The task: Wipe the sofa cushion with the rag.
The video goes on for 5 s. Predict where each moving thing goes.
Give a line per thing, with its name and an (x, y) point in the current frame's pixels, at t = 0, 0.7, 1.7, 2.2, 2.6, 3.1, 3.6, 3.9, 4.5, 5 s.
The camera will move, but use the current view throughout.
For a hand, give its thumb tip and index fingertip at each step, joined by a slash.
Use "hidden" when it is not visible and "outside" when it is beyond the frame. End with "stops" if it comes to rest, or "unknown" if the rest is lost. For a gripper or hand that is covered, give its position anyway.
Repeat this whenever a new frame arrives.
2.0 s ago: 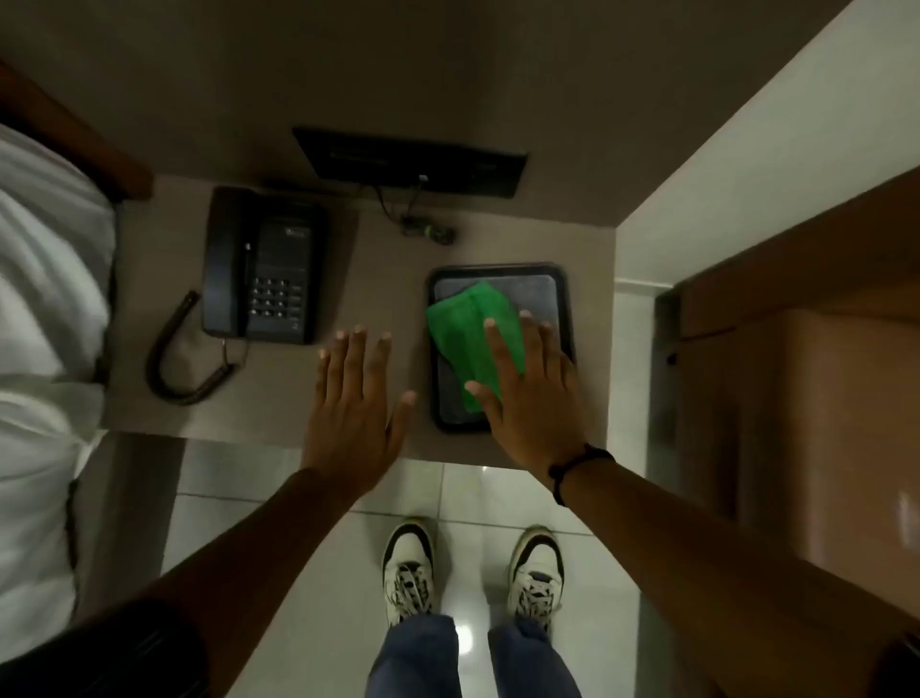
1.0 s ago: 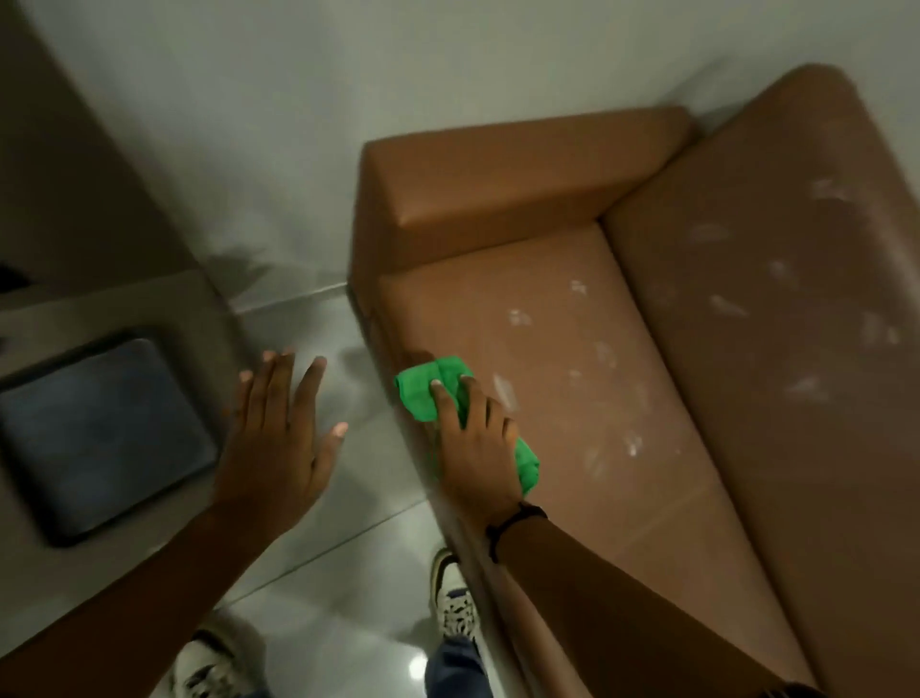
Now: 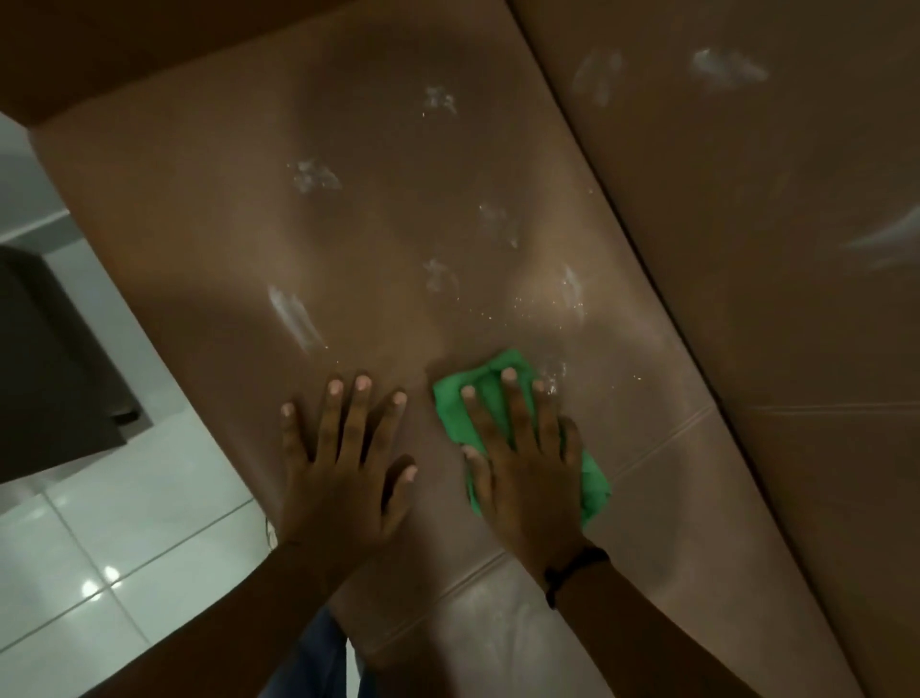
green rag: (517, 439) (507, 366) (626, 329) (532, 257) (488, 270) (474, 319) (366, 341) (379, 377) (341, 306) (318, 292)
left hand: (405, 457)/(384, 389) (440, 429)/(423, 364) (453, 420)/(446, 352) (449, 421)/(442, 355) (424, 425)/(428, 360) (389, 424)/(370, 358) (298, 384)/(235, 332) (283, 363)/(233, 295) (278, 361)/(226, 294) (275, 361)/(218, 297)
right hand: (471, 443)/(478, 386) (468, 378)/(479, 325) (584, 310)/(601, 263) (489, 246)/(511, 196) (442, 260)/(460, 208) (435, 334)/(439, 279) (317, 354)/(314, 293) (327, 382)/(323, 322) (297, 321)/(286, 264) (261, 314)/(247, 256)

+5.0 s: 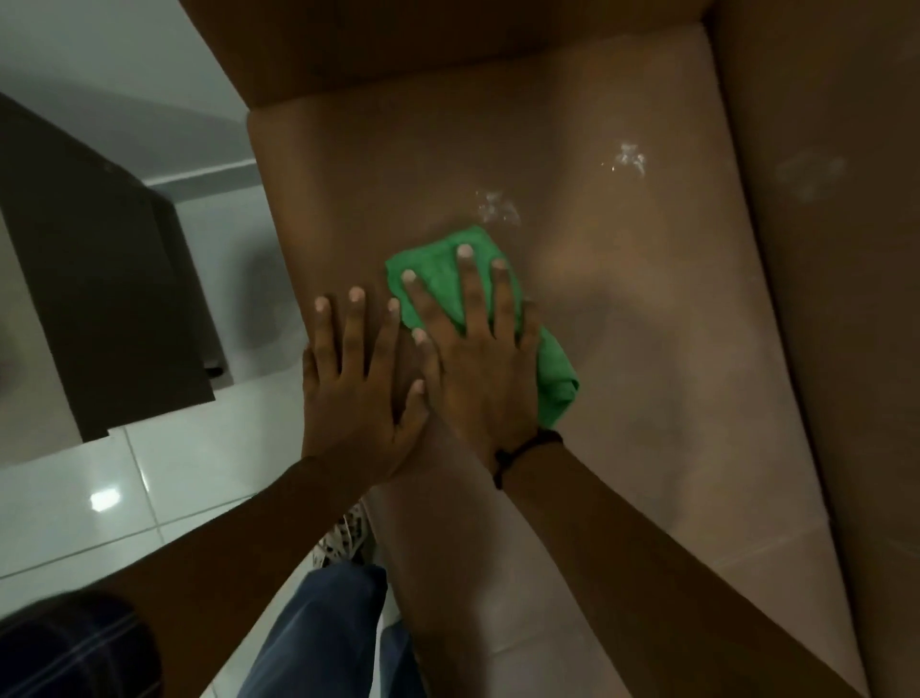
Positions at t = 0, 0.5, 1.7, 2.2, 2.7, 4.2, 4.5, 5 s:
green rag: (479, 324) (557, 368) (530, 268) (629, 321) (673, 206) (694, 140) (729, 249) (750, 344)
left hand: (416, 378)/(379, 305) (443, 323)/(397, 249) (454, 263)/(407, 204) (505, 265)/(473, 185) (566, 203)/(545, 128) (565, 213)/(542, 128) (563, 209)/(538, 130) (586, 251)/(551, 172)
right hand: (420, 332)/(421, 274) (520, 372)/(530, 316) (485, 296)/(479, 241) (581, 296)/(600, 252) (632, 177)/(654, 132) (653, 133)/(669, 90) (677, 221)/(697, 172) (711, 326)/(732, 280)

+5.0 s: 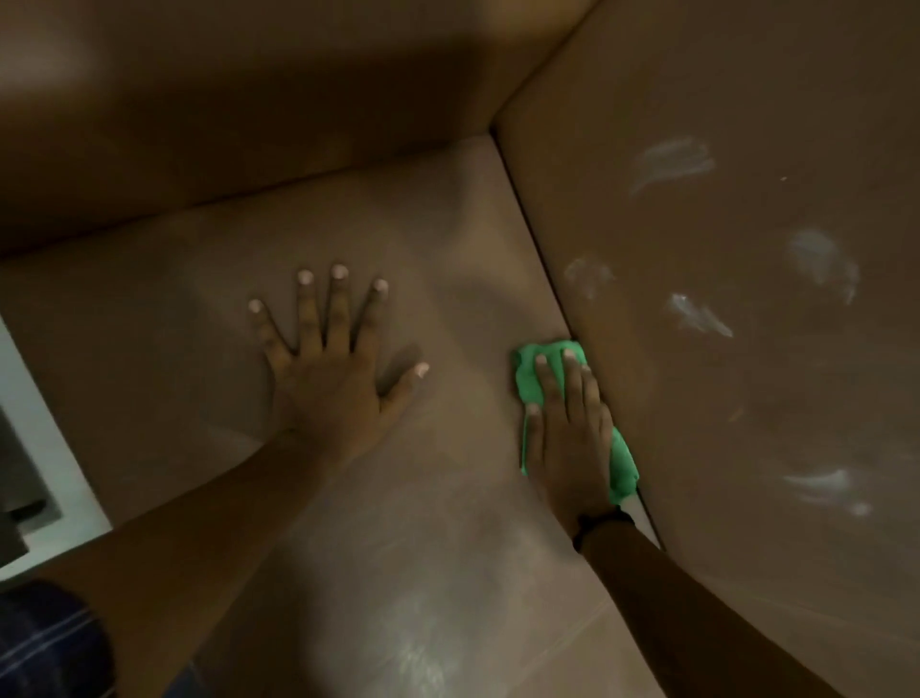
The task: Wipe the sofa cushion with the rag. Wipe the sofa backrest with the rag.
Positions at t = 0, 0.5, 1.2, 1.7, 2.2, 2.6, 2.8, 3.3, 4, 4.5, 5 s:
green rag: (571, 422) (554, 483) (595, 472) (801, 513) (896, 519) (886, 500) (837, 497) (910, 512) outside outside (768, 322)
left hand: (411, 358)/(365, 283) (425, 423)/(415, 354) (482, 462)/(477, 389) (529, 443)/(519, 374) (532, 446)/(520, 376) (530, 445)/(522, 376) (543, 443)/(532, 376) (553, 445)/(546, 378) (562, 439)/(560, 373) stops
right hand: (537, 408)/(550, 361) (516, 457)/(522, 408) (563, 473)/(554, 437) (785, 524)/(735, 459) (845, 521)/(784, 452) (834, 509)/(776, 428) (794, 512)/(735, 443) (866, 511)/(797, 440) (900, 460)/(884, 383) (816, 315)/(814, 228) (702, 357)/(659, 302)

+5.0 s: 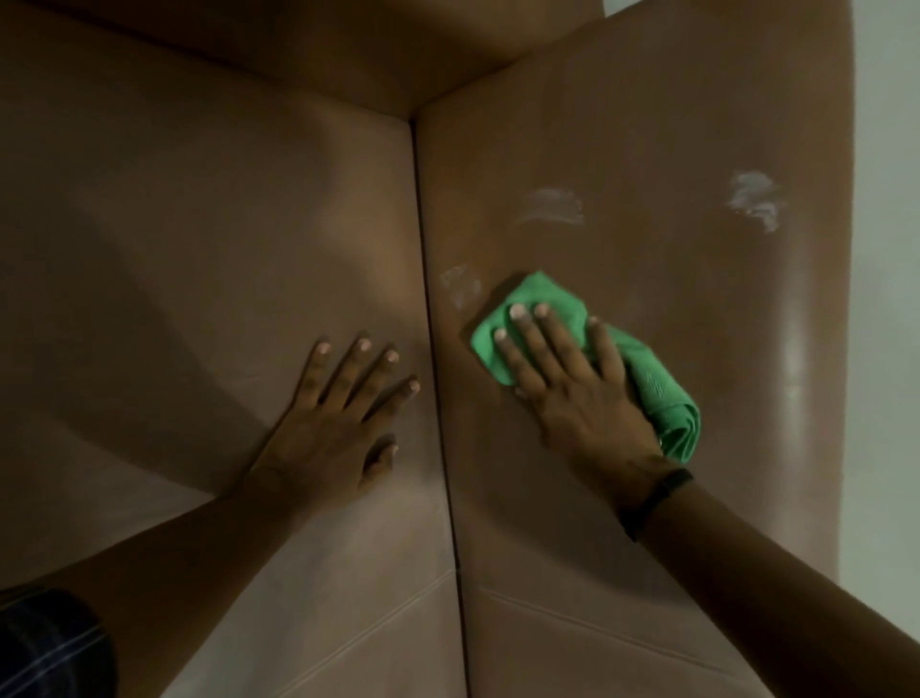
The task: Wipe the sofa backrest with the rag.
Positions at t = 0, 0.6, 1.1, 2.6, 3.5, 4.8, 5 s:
green rag: (586, 364) (782, 270) (695, 186) (529, 249) (649, 191) (394, 438) (399, 441)
left hand: (387, 436)/(405, 368) (388, 438)/(401, 370) (385, 441)/(404, 373) (354, 333)/(365, 258) (353, 332)/(366, 256) (264, 276)/(279, 186) (268, 278)/(284, 191)
right hand: (533, 383)/(513, 325) (697, 278)/(723, 193) (619, 215)/(613, 145) (484, 270)/(457, 209) (560, 226)/(551, 159) (350, 413)/(382, 366) (358, 392)/(393, 357)

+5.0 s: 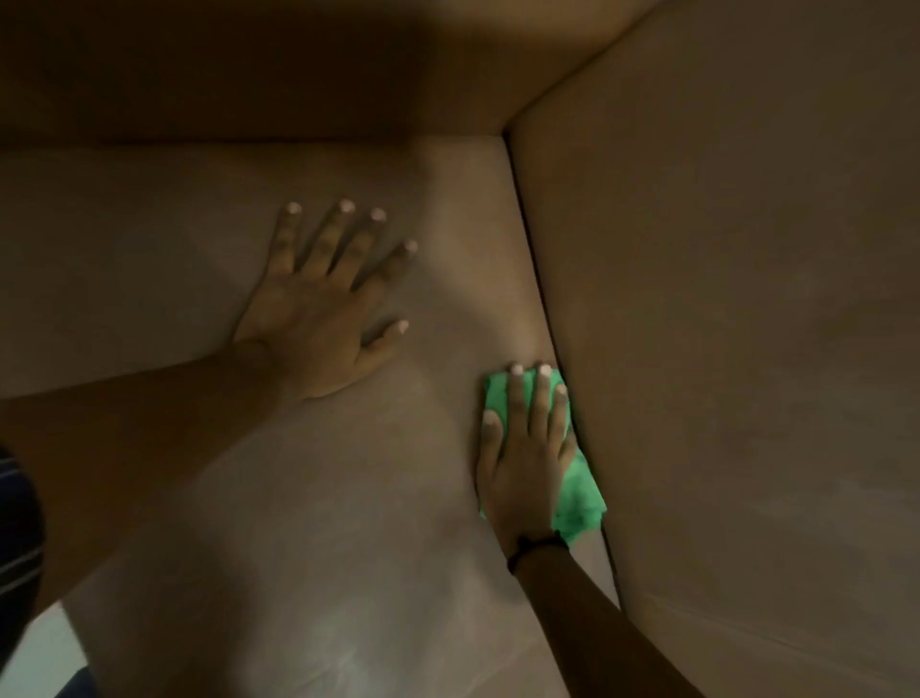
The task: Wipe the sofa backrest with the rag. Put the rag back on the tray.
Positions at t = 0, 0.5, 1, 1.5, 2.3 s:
green rag: (539, 453) (522, 496) (265, 582) hidden outside
left hand: (400, 319)/(401, 237) (387, 355)/(391, 277) (103, 510)/(93, 378) unknown
right hand: (492, 410)/(519, 371) (468, 459)/(490, 421) (243, 503)/(244, 457) unknown

